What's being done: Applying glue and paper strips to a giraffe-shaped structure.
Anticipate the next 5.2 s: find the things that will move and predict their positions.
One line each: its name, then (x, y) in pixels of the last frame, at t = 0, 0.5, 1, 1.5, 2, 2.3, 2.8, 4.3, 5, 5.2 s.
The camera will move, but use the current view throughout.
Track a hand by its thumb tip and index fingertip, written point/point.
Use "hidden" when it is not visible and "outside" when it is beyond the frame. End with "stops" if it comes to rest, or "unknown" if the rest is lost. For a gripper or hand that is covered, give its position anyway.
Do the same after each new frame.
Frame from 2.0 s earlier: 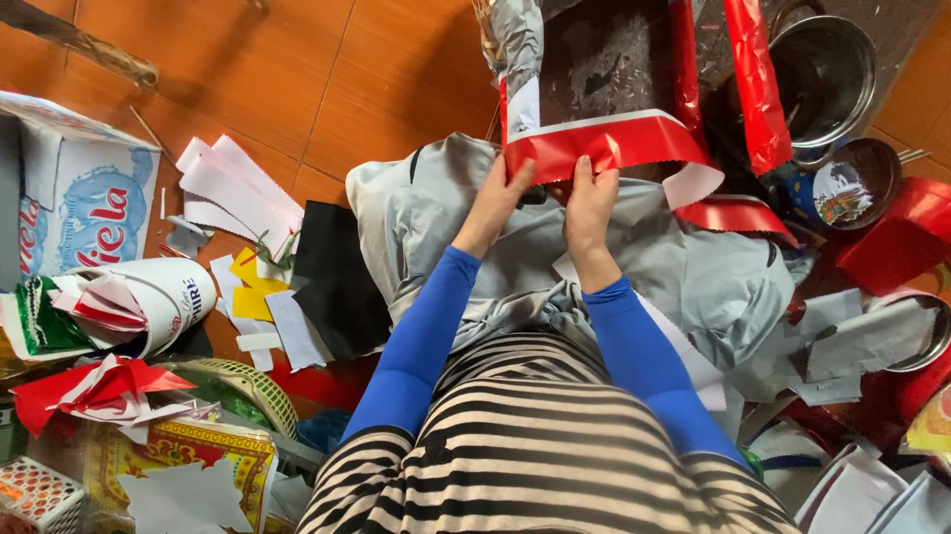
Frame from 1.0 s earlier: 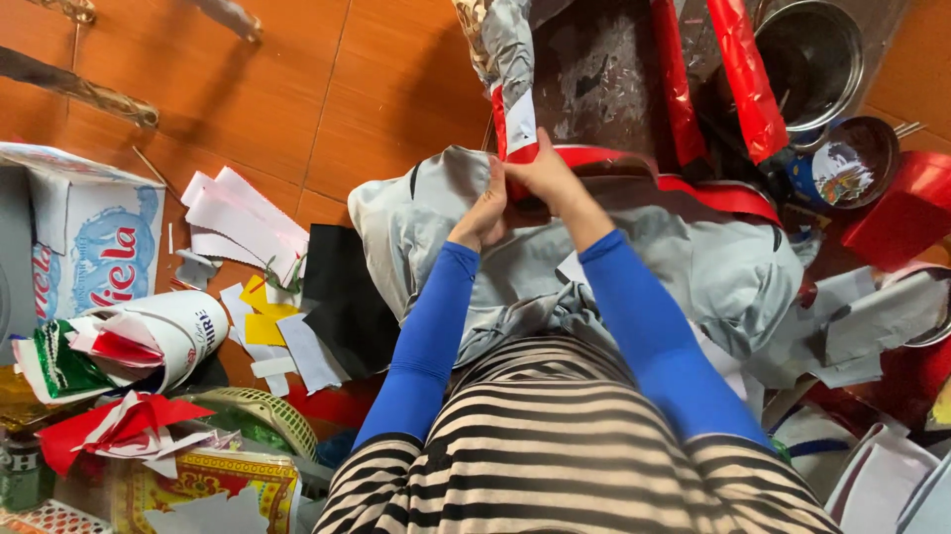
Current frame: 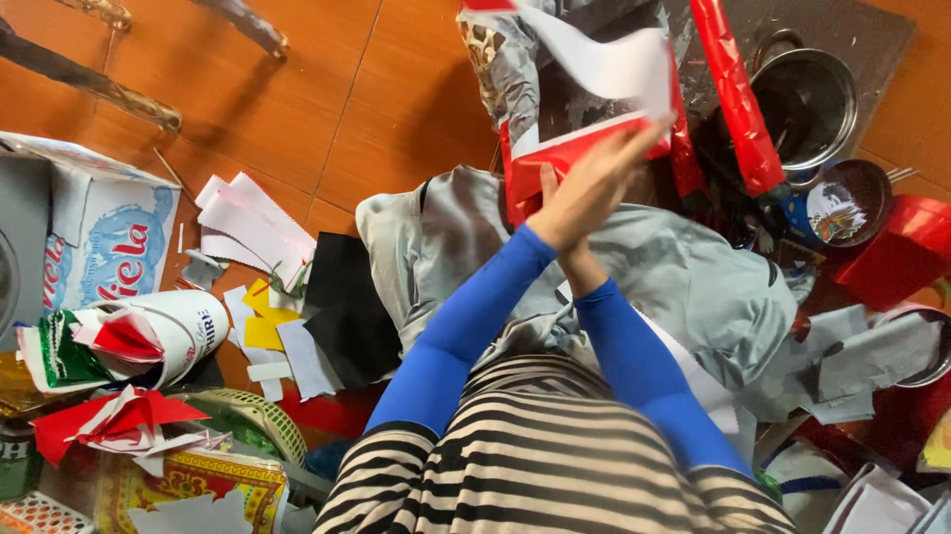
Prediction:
woven bamboo giraffe frame with red legs: (514, 52) (529, 34) (539, 15) outside outside outside outside outside outside outside
red paper strip with serrated edge: (609, 119) (610, 149) (554, 118) (459, 112) (611, 106) (601, 121) (516, 161) (545, 118) (451, 81) (490, 39)
left hand: (627, 169)/(649, 116) (555, 184)/(538, 161) (553, 187)/(528, 152) (428, 96)/(356, 75) (532, 150)/(488, 108) (549, 163)/(525, 130) (548, 184)/(497, 133) (537, 145)/(516, 118) (440, 65)/(379, 27) (500, 49)/outside
right hand: (537, 175)/(542, 161) (561, 173)/(556, 179) (518, 140)/(508, 148) (503, 149)/(533, 119) (553, 136)/(548, 134) (562, 143)/(559, 153) (512, 122)/(503, 140) (530, 127)/(539, 116) (485, 100)/(513, 67) (497, 92)/(506, 70)

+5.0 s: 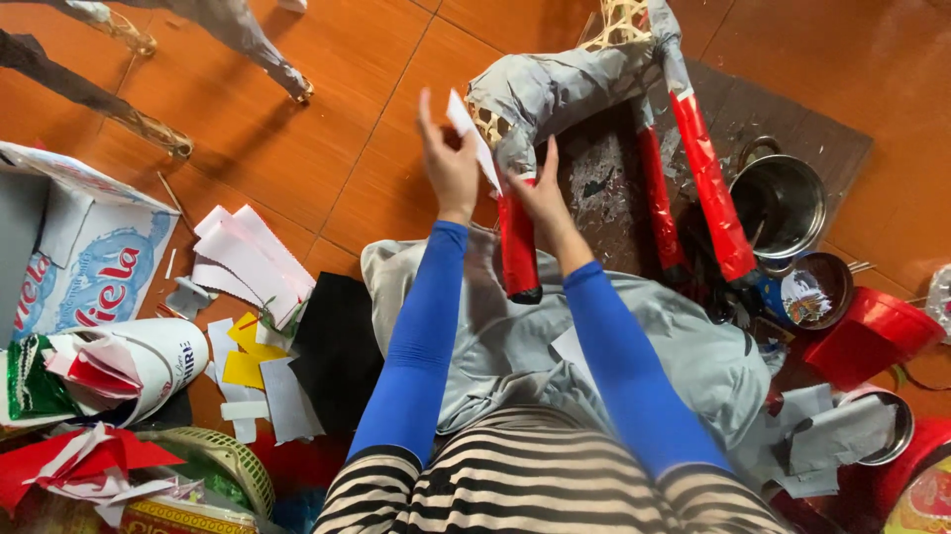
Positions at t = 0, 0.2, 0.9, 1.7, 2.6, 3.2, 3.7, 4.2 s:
woven bamboo giraffe frame with red legs: (568, 86) (570, 74) (586, 76) (577, 86) (562, 91) (580, 97) (553, 110) (555, 107)
red paper strip with serrated edge: (478, 148) (517, 118) (539, 138) (554, 156) (531, 183) (506, 202) (474, 199) (493, 202)
left hand: (470, 134)/(422, 98) (527, 126)/(508, 79) (523, 156)/(537, 167) (521, 173)/(540, 174) (551, 194)/(545, 195) (522, 201)/(534, 203) unknown
right hand: (508, 167)/(533, 142) (515, 161)/(525, 144) (517, 253)/(542, 228) (574, 148)/(576, 146) (588, 167)/(604, 145) (484, 156)/(488, 176) (458, 170)/(468, 188) (474, 226)/(505, 199)

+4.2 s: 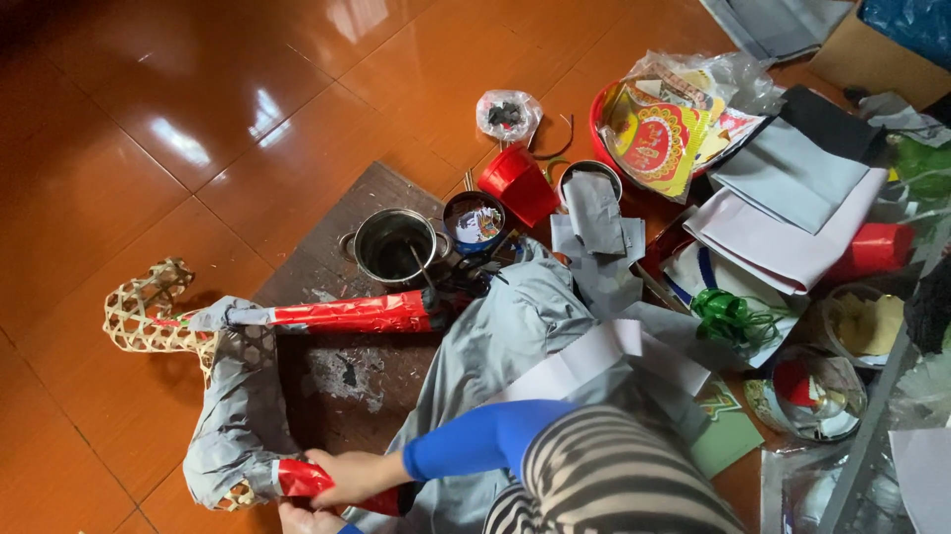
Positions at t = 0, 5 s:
right hand: (311, 509)/(311, 458) (345, 493)/(359, 510)

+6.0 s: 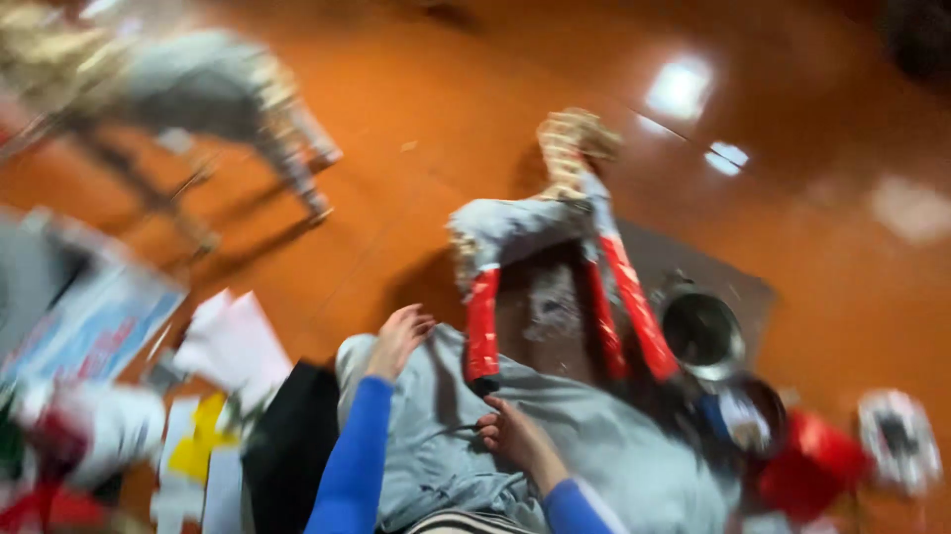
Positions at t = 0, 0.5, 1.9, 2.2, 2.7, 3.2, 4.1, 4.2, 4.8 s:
woven bamboo giraffe frame with red legs: (532, 225) (532, 225) (412, 123) (380, 175) (414, 174) (461, 180) stops
long white-backed red paper strip: (602, 507) (602, 507) (602, 507) (602, 507) (602, 507) (602, 507) outside outside outside
left hand: (411, 313)/(421, 304) (413, 316)/(418, 313) (382, 324)/(369, 284) (376, 330)/(357, 296) (397, 329)/(360, 278) (396, 326)/(414, 334) (488, 374)/(494, 379) (488, 371)/(495, 376) (499, 409)/(507, 403)
right hand: (498, 402)/(483, 401) (509, 381)/(481, 385) (460, 344)/(451, 306) (444, 336)/(448, 297) (459, 342)/(469, 298) (511, 367)/(515, 349) (495, 466)/(509, 463) (491, 472)/(497, 462) (504, 415)/(502, 415)

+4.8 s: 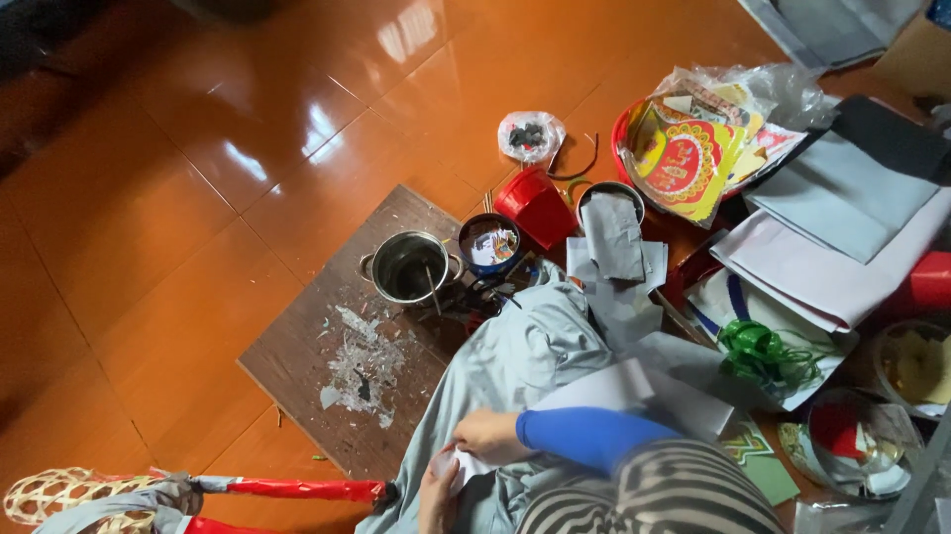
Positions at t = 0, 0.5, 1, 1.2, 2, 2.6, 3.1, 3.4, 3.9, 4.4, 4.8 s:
long white-backed red paper strip: (594, 392) (511, 443) (509, 445) (508, 445) (507, 444) (504, 441) (434, 392) (344, 357) (286, 381) (311, 466) (369, 512)
left hand: (453, 454)/(453, 439) (392, 475)/(393, 478) (376, 496)/(372, 493) (374, 496)/(370, 493) (374, 498)/(369, 497) (373, 492)/(368, 487) (408, 448)/(417, 445) (410, 417)/(415, 411) (397, 399)/(403, 391) (400, 403)/(398, 397) (409, 455)/(392, 427)
right hand: (459, 450)/(461, 449) (466, 463)/(469, 456) (472, 464)/(469, 456) (472, 465)/(468, 456) (468, 462)/(461, 454) (470, 446)/(450, 438) (383, 367)/(363, 354) (333, 312)/(322, 306) (300, 319)/(299, 317) (305, 407)/(300, 404) (403, 450)/(387, 451)

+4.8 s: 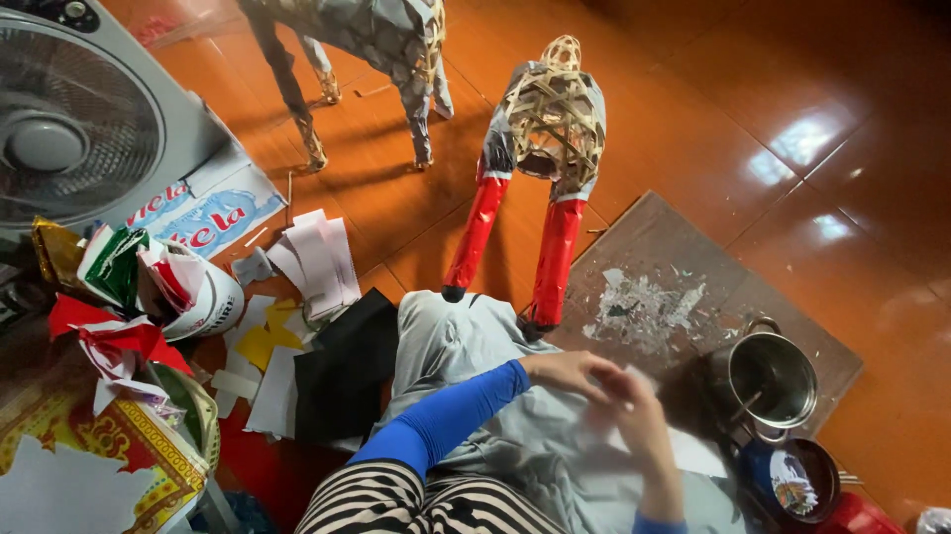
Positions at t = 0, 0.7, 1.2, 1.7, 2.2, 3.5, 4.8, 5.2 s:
long white-backed red paper strip: (639, 415) (620, 415) (613, 424) (603, 403) (567, 425) (649, 360) (578, 345) (580, 337)
wooden glue brush: (746, 406) (746, 406) (746, 406) (746, 406) (746, 406) hidden (743, 388) (725, 383)
left hand: (607, 403)/(627, 383) (587, 415)/(594, 414) (597, 412)/(602, 406) (584, 385)/(589, 391) (591, 385)/(599, 420) (586, 394)/(595, 384) (548, 364)/(537, 366) (551, 348)/(552, 347)
right hand: (608, 395)/(606, 377) (605, 416)/(600, 415) (615, 406)/(606, 411) (664, 406)/(657, 411) (463, 463)/(480, 460) (711, 358)/(719, 351) (725, 409)/(726, 404) (701, 409)/(708, 400)

